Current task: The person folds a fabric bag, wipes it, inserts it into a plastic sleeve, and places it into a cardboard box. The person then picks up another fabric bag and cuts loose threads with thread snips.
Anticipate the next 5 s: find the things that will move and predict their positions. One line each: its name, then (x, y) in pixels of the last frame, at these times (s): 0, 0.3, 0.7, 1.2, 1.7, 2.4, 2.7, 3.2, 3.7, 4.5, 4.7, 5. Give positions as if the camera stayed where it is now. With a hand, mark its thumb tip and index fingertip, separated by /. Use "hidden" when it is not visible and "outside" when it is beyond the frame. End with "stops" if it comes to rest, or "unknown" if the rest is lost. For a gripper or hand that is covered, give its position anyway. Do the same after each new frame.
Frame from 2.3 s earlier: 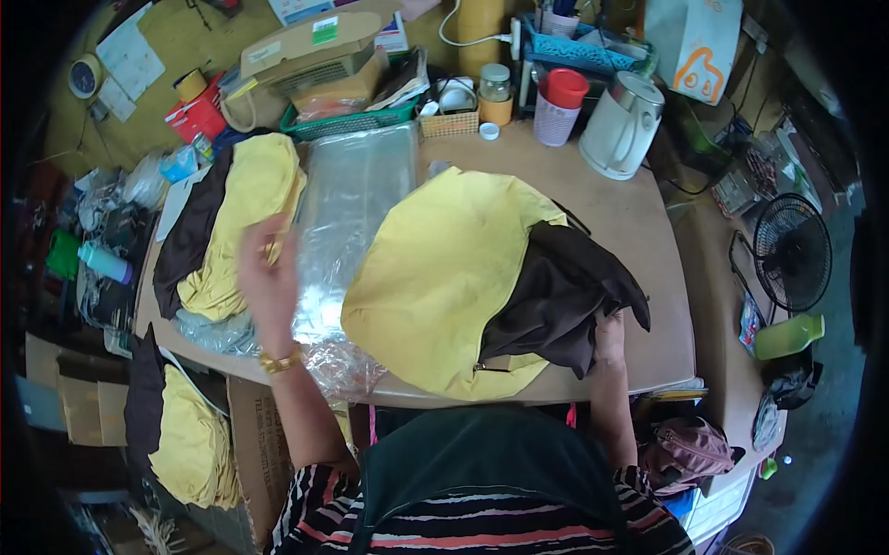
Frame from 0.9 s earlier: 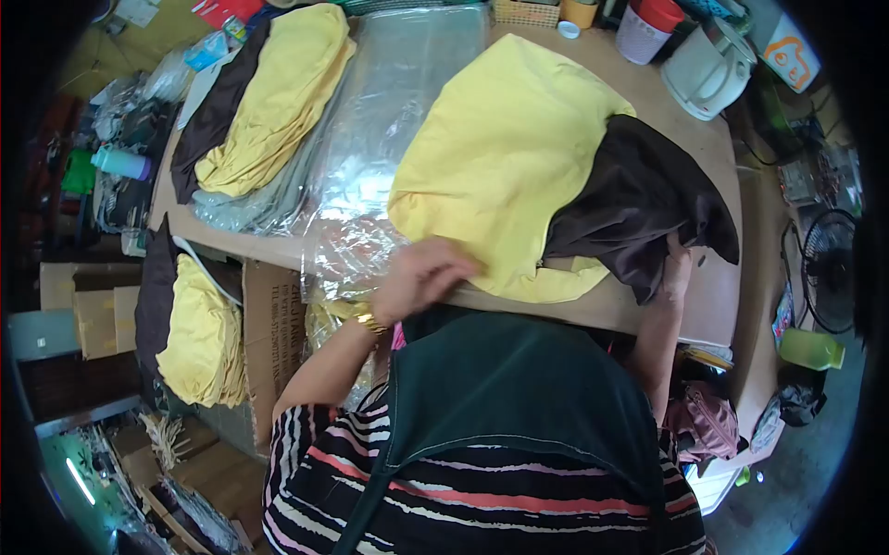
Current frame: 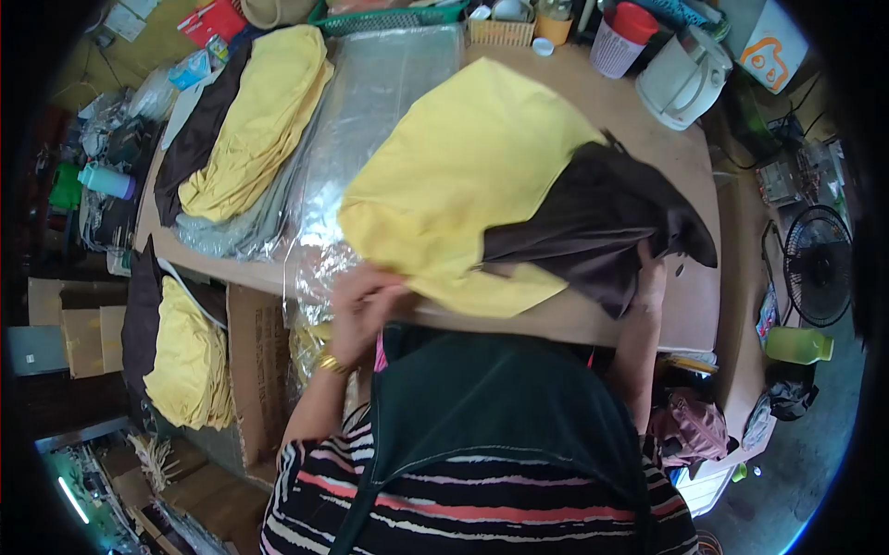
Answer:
yellow fabric bag with dark lining: (479, 187) (489, 191) (489, 182) (503, 175) (518, 165) (595, 79) (534, 104) (480, 86) (481, 177) (496, 181) (506, 187) (531, 159)
left hand: (398, 287)/(398, 282) (177, 250)/(157, 255) (517, 205)/(516, 186) (524, 224)/(517, 204) (534, 166)/(532, 157) (560, 258)/(576, 255) (496, 129)/(463, 90) (418, 212)/(401, 153) (470, 262)/(459, 229) (516, 240)/(515, 227) (468, 298)/(485, 274) (451, 277)/(426, 254)
right hand: (642, 236)/(641, 217) (636, 240)/(638, 220) (636, 250)/(638, 225) (637, 250)/(636, 235) (627, 286)/(627, 251) (514, 129)/(519, 91) (531, 97)/(550, 63) (518, 162)/(533, 151) (503, 216)/(501, 181) (496, 288)/(496, 252) (566, 245)/(571, 240) (569, 213)/(570, 210)

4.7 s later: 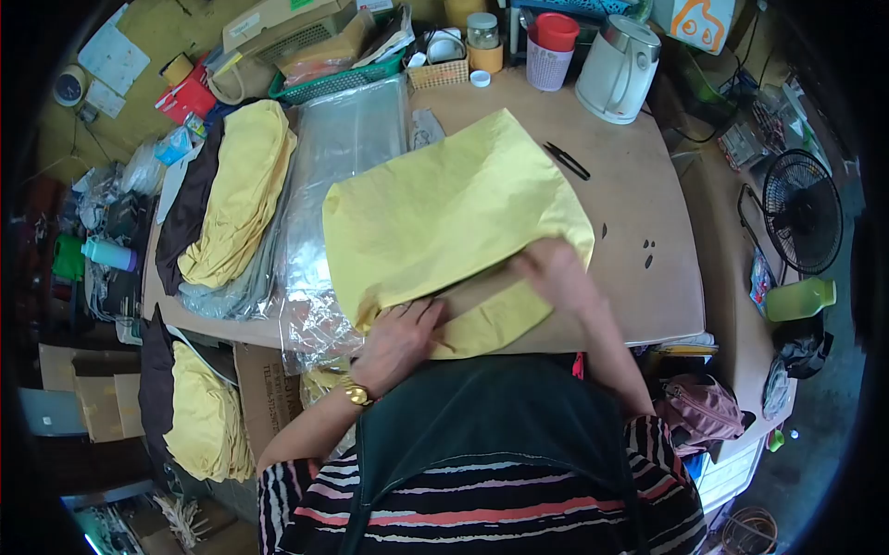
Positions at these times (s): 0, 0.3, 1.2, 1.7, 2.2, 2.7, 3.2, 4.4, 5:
yellow fabric bag with dark lining: (451, 222) (467, 192) (452, 208) (459, 196) (450, 205) (438, 185) (439, 183) (414, 190) (422, 192)
left hand: (433, 328)/(445, 303) (414, 311)/(389, 294) (422, 307)/(431, 309) (429, 292)/(422, 300) (402, 318)/(392, 320) (389, 288)/(379, 267) (379, 216)/(377, 214) (428, 320)/(416, 317) (426, 302)/(417, 318)
right hand: (519, 263)/(525, 258) (514, 233)/(516, 230) (439, 248)/(436, 237) (445, 300)/(443, 275) (504, 250)/(505, 251) (563, 218)/(577, 205) (568, 231)/(565, 211) (538, 212)/(539, 228) (553, 199)/(553, 216)

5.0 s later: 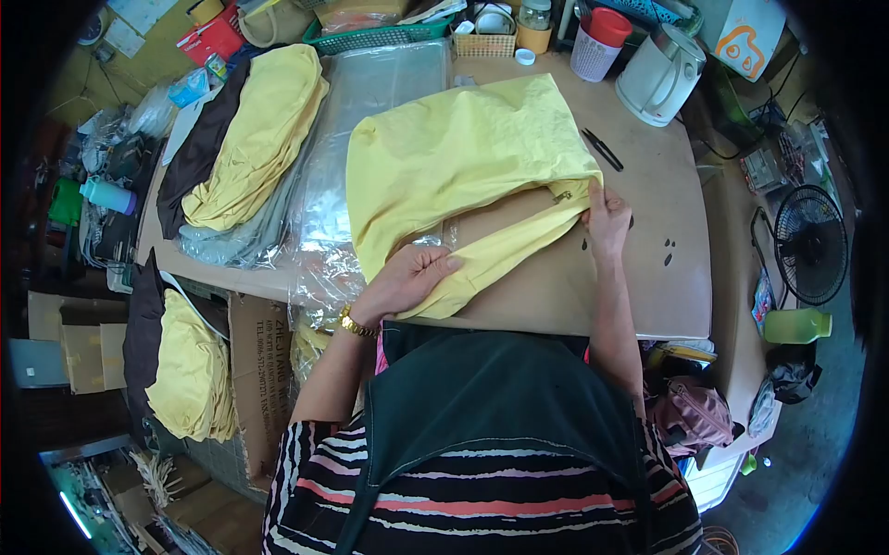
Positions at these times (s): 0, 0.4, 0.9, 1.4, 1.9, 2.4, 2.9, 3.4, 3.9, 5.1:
yellow fabric bag with dark lining: (465, 153) (449, 163) (475, 147) (473, 146) (469, 141) (463, 134) (452, 139) (449, 138) (452, 132) (449, 140)
left hand: (460, 264)/(445, 281) (467, 288)/(450, 269) (548, 243)/(528, 230) (526, 208)/(500, 227) (527, 231)/(504, 225) (574, 309)/(589, 294) unknown
right hand: (591, 183)/(586, 200) (573, 197)/(559, 201) (586, 197)/(580, 211) (555, 219)/(547, 236) (535, 226)/(526, 222) (549, 202)/(540, 198) (549, 205)/(540, 200) (551, 203)/(542, 196) (547, 207)/(535, 202) (550, 206)/(541, 198)

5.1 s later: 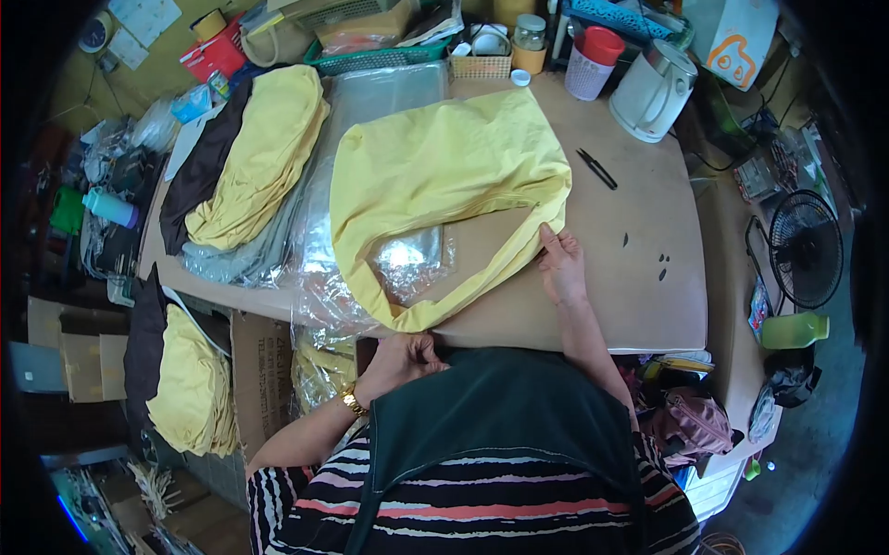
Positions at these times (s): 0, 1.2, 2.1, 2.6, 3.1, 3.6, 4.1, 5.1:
yellow fabric bag with dark lining: (447, 164) (474, 157) (472, 150) (481, 158) (463, 161) (449, 150) (466, 142) (480, 141)
left hand: (449, 367)/(427, 370) (498, 281)/(474, 242) (453, 358)/(441, 358) (480, 265)/(449, 267) (477, 347)/(476, 360) (360, 205)/(405, 183) (395, 204)/(442, 180) (425, 218)/(452, 213)
right hand: (545, 227)/(537, 219) (533, 226)/(517, 224) (502, 279)/(495, 258) (508, 312)/(515, 307) (473, 277)/(480, 269) (503, 241)/(513, 250) (455, 204)/(460, 187) (452, 191)/(468, 182)

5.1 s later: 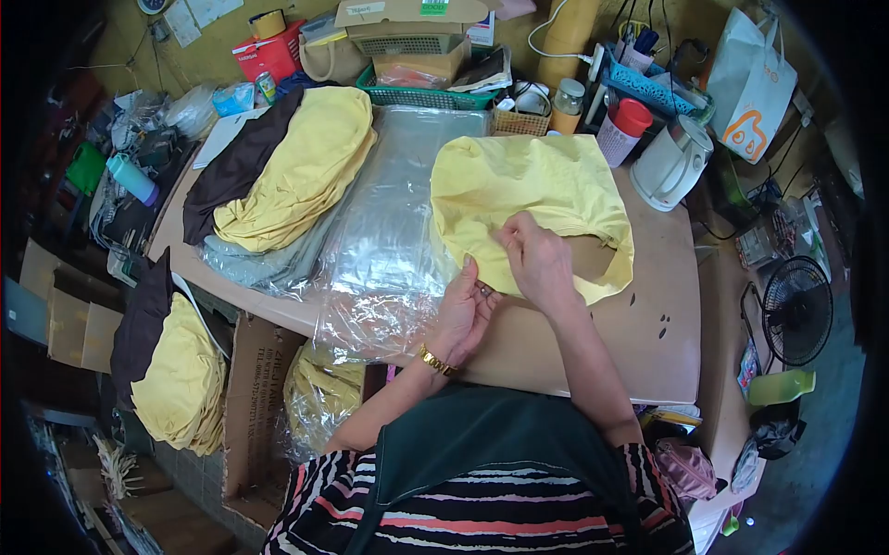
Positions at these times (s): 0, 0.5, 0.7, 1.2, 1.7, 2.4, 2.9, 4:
yellow fabric bag with dark lining: (528, 197) (516, 199) (511, 207) (512, 260) (514, 263) (514, 263) (514, 264) (531, 275)
left hand: (468, 259)/(491, 258) (468, 260)/(485, 257) (383, 249)/(417, 236) (412, 306)/(403, 300) (440, 213)/(435, 194) (439, 211)/(438, 199) (434, 217)/(439, 209) (443, 222)/(441, 210)
right hand: (498, 238)/(512, 232) (517, 276)/(529, 271) (559, 335)/(566, 309) (607, 303)/(617, 293) (597, 218)/(597, 215) (604, 221)/(602, 226) (604, 222)/(602, 230) (636, 234)/(634, 238)

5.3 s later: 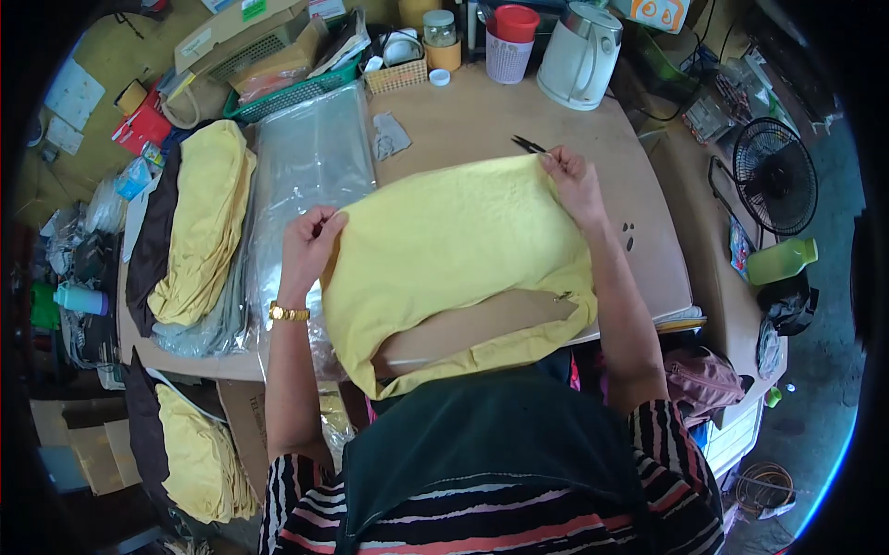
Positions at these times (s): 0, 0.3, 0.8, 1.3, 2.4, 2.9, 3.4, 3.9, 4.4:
yellow fabric bag with dark lining: (456, 250) (450, 254) (452, 245) (460, 180) (443, 256) (437, 248) (430, 249) (433, 256) (439, 251)
left hand: (339, 209)/(339, 216) (339, 225)/(337, 236) (333, 223)/(337, 231) (275, 296)/(270, 287) (335, 279)/(338, 291) (312, 282)/(318, 292) (364, 324)/(380, 340) (343, 280)/(336, 277) (326, 268)/(318, 264)
right hand: (544, 154)/(544, 163) (535, 174)/(535, 182) (533, 163)/(528, 160) (649, 215)/(643, 210) (569, 204)/(567, 208) (573, 196)/(578, 191) (331, 276)/(346, 266) (586, 199)/(585, 199) (565, 189)/(563, 205)

